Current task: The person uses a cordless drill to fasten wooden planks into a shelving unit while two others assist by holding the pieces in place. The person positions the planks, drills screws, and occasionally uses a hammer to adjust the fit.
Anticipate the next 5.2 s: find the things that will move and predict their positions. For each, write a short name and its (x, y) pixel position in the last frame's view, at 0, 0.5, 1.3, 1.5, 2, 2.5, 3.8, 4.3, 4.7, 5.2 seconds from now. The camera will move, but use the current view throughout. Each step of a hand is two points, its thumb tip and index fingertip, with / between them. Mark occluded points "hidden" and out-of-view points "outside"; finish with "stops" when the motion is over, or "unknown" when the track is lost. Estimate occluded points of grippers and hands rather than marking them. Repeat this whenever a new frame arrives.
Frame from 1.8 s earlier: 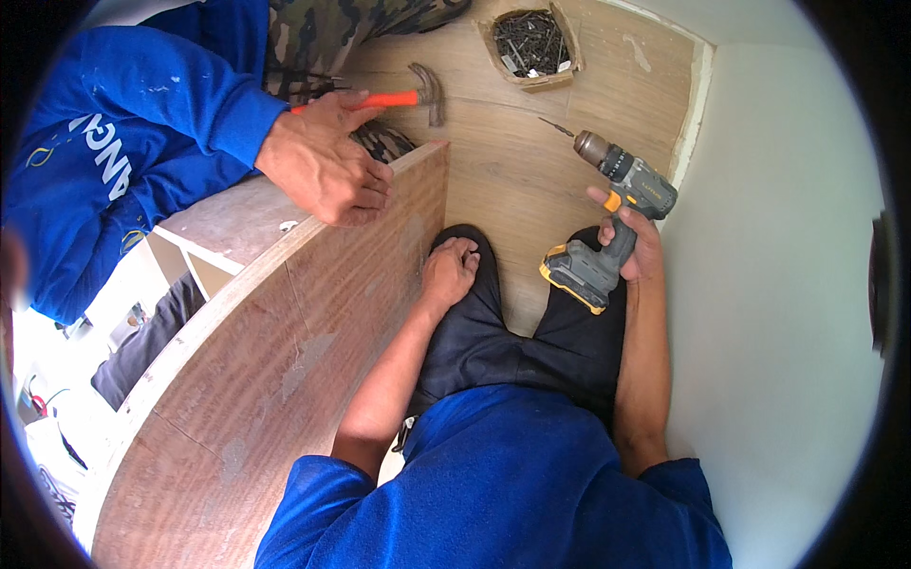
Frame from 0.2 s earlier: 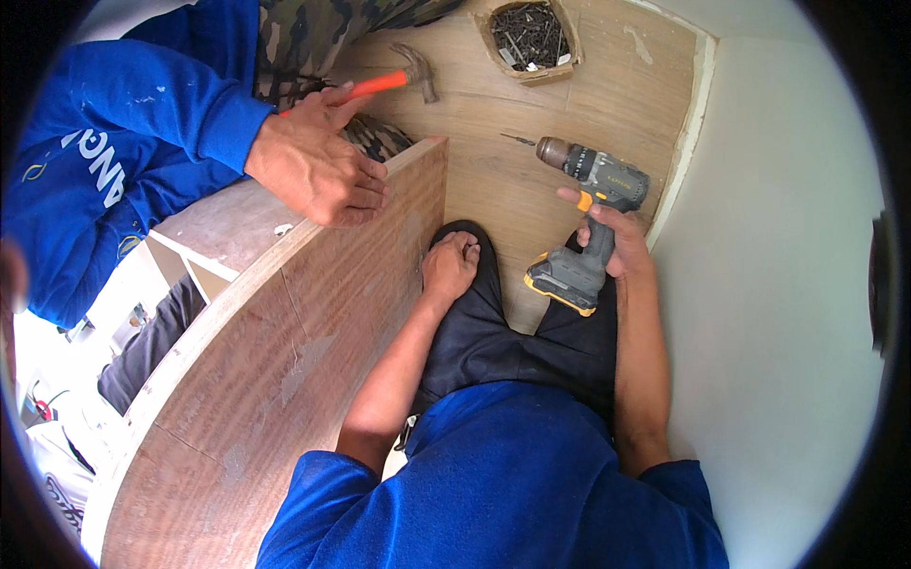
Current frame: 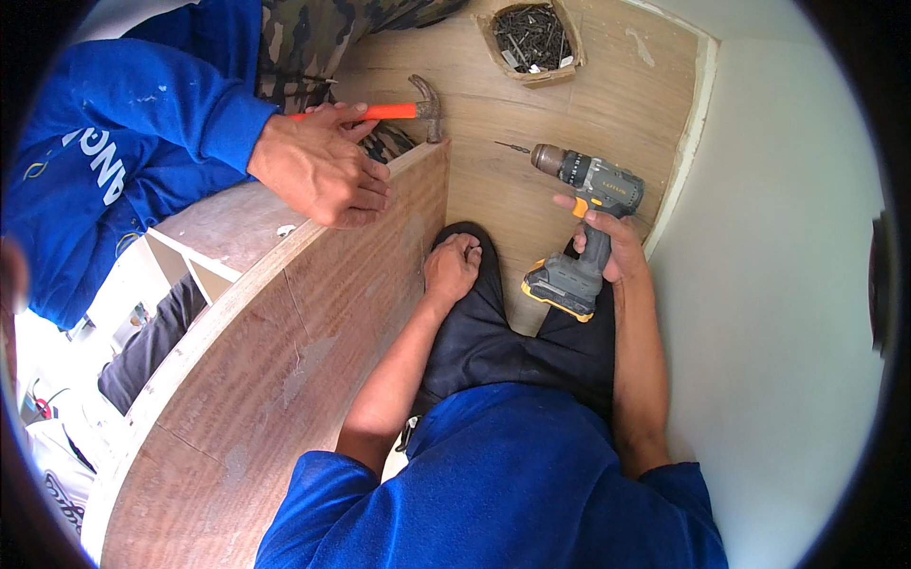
gray and yellow cordless drill: (594, 216) (563, 218) (535, 217) (535, 217) (536, 219) (540, 221) (549, 222) stops
black screw: (504, 144) (477, 158) (453, 161) (452, 160) (449, 162) (452, 162) (459, 161) stops
right hand: (590, 214)/(575, 191) (557, 213)/(545, 196) (528, 211)/(515, 195) (527, 212)/(513, 196) (528, 215)/(513, 199) (532, 216)/(516, 201) (537, 219)/(526, 209) (537, 219)/(529, 211) stops

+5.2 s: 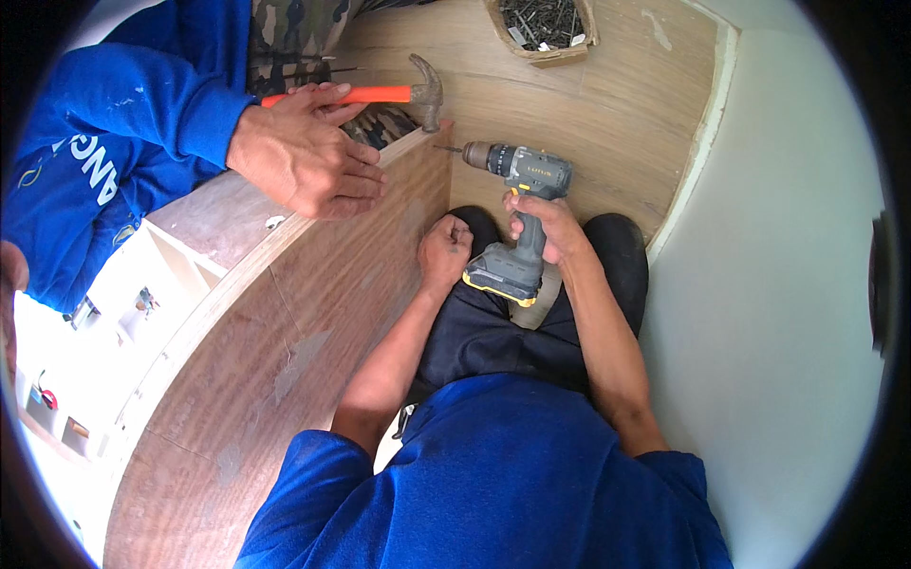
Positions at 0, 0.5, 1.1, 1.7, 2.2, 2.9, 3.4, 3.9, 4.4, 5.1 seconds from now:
gray and yellow cordless drill: (530, 206) (525, 205) (521, 202) (589, 213) (600, 235) (553, 216) (526, 224) (537, 209) (525, 187) (502, 269)
left hand: (464, 232)/(462, 231) (456, 231)/(464, 226) (452, 234)/(465, 226) (452, 236)/(464, 229) (515, 240)/(520, 235) (556, 273)/(530, 199) (548, 246)/(531, 215) (542, 246)/(532, 210) (529, 239)/(525, 190) (511, 266)/(501, 227)
right hand: (514, 201)/(509, 201) (507, 199)/(507, 199) (502, 198)/(501, 194) (579, 199)/(571, 175) (593, 225)/(593, 193) (528, 242)/(571, 184) (555, 228)/(562, 182) (338, 278)/(308, 218) (276, 341)/(241, 315) (250, 430)/(191, 372)

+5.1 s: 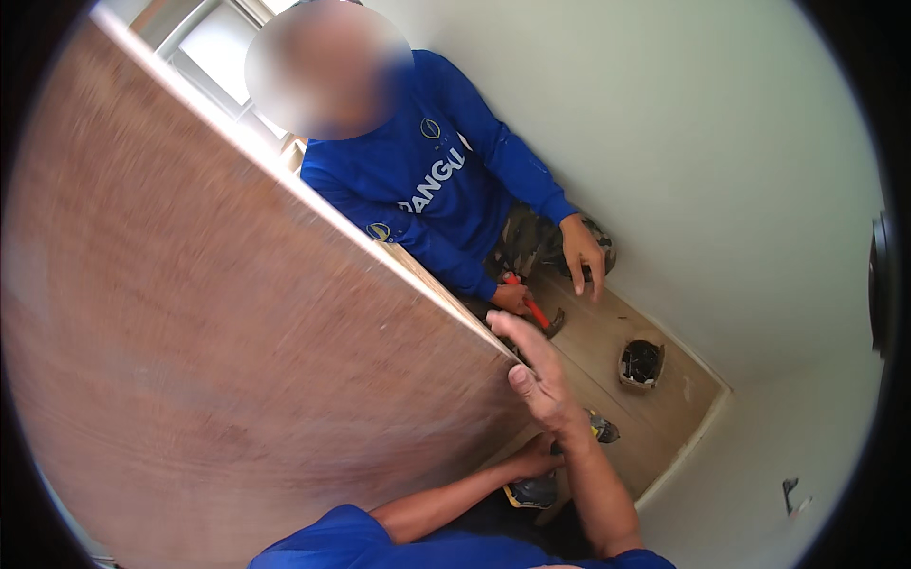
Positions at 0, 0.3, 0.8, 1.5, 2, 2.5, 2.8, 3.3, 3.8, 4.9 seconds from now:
gray and yellow cordless drill: (558, 461) (532, 484) (530, 481) (519, 469) (528, 493) (488, 515) (503, 490) (493, 478) (550, 450) (530, 455)
left hand: (569, 458)/(571, 437) (556, 483)/(563, 456) (538, 494)/(540, 478) (520, 487)/(519, 470) (519, 520)/(515, 474) (474, 549)/(474, 480) (480, 534)/(483, 461) (490, 516)/(475, 476) (558, 469)/(548, 458) (547, 469)/(532, 460)
right hand: (501, 371)/(502, 316) (437, 279)/(426, 242) (562, 267)/(541, 272) (534, 290)/(523, 280) (572, 291)/(557, 276) (582, 175)/(534, 204) (571, 184)/(547, 220) (628, 312)/(620, 320) (654, 368)/(653, 371) (639, 344)/(644, 348)

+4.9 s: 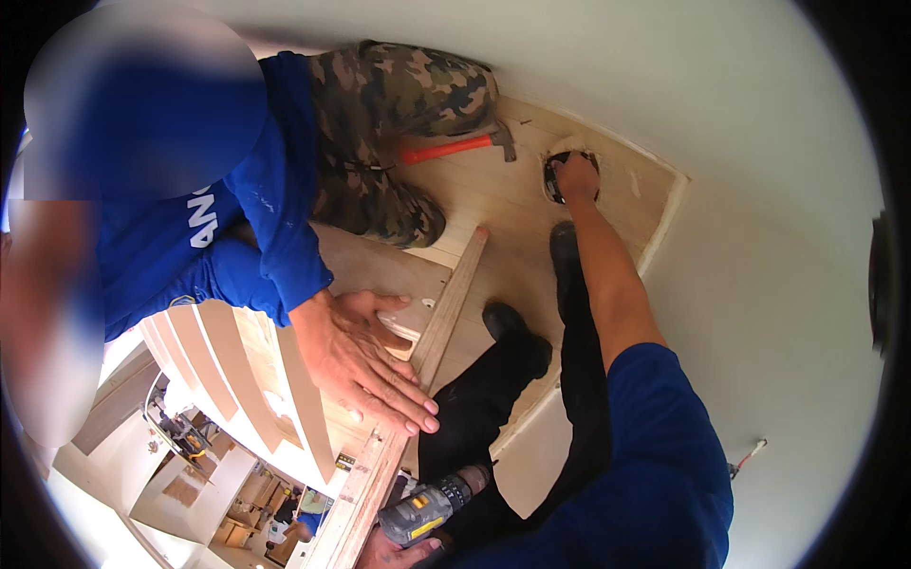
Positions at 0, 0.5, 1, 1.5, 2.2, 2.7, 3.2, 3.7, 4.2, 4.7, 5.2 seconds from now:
gray and yellow cordless drill: (424, 515) (425, 514) (459, 563) hidden outside outside outside outside outside outside outside
black screw: hidden hidden (576, 291) hidden hidden outside outside outside outside outside outside
left hand: (440, 541)/(431, 511) (441, 543)/(431, 512) outside/(445, 553) unknown
right hand: (562, 165)/(572, 166) (568, 169)/(567, 168) (590, 282)/(587, 275) unknown

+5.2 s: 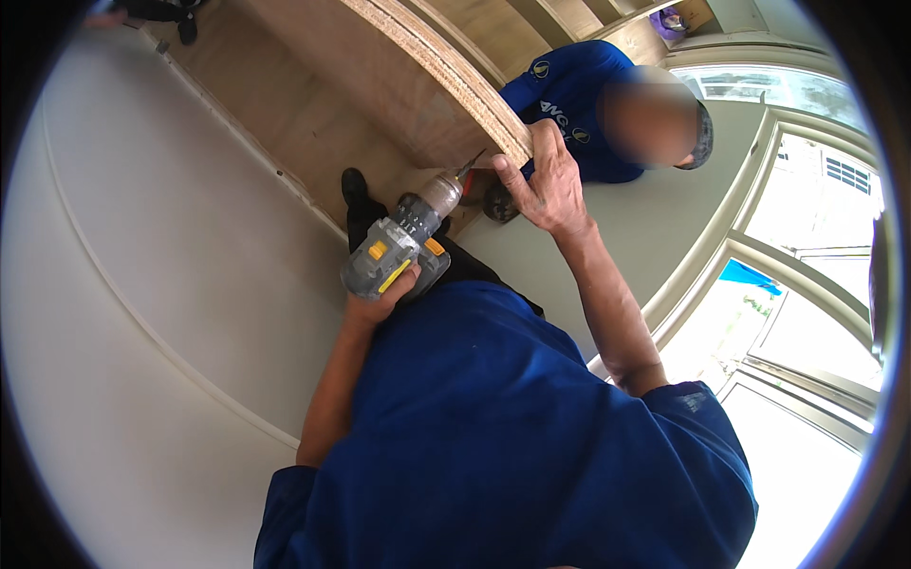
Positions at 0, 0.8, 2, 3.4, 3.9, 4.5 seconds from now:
gray and yellow cordless drill: (397, 249) (396, 254) (396, 251) (295, 241) (306, 232) (296, 224)
left hand: (409, 269)/(411, 261) (408, 275)/(410, 268) (409, 272)/(416, 258) (315, 257)/(309, 226) (318, 265)/(320, 225) (309, 261)/(316, 217)
right hand: (492, 157)/(524, 136) (493, 160)/(521, 138) (488, 163)/(518, 138) (502, 177)/(506, 168) (518, 182)/(513, 147) (486, 174)/(488, 160)

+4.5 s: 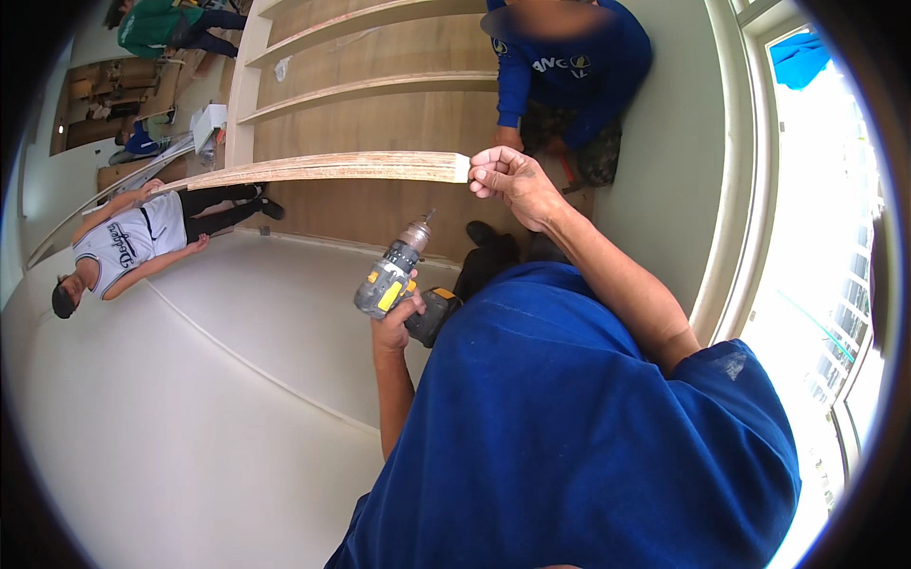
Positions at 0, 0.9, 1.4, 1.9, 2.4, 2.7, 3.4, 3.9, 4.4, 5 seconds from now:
gray and yellow cordless drill: (397, 282) (395, 286) (397, 286) (402, 284) (410, 286) (414, 280) (411, 274) (399, 262) stops
black screw: hidden hidden hidden hidden (413, 200) (409, 192) (398, 193) (390, 184) (393, 190) (377, 171)
left hand: (416, 300)/(410, 271) (415, 298)/(410, 273) (417, 298)/(412, 274) (420, 294)/(415, 270) (428, 289)/(413, 269) (429, 283)/(418, 261) (426, 276)/(417, 256) (413, 265)/(405, 244) stops
right hand: (478, 172)/(475, 161) (478, 173)/(476, 169) (479, 166)/(478, 164) (497, 219)/(491, 210) (413, 193)/(410, 186) (407, 183)/(405, 176) (403, 181)/(404, 180) (396, 171)/(397, 171) (409, 186)/(408, 187) (398, 166)/(374, 114)

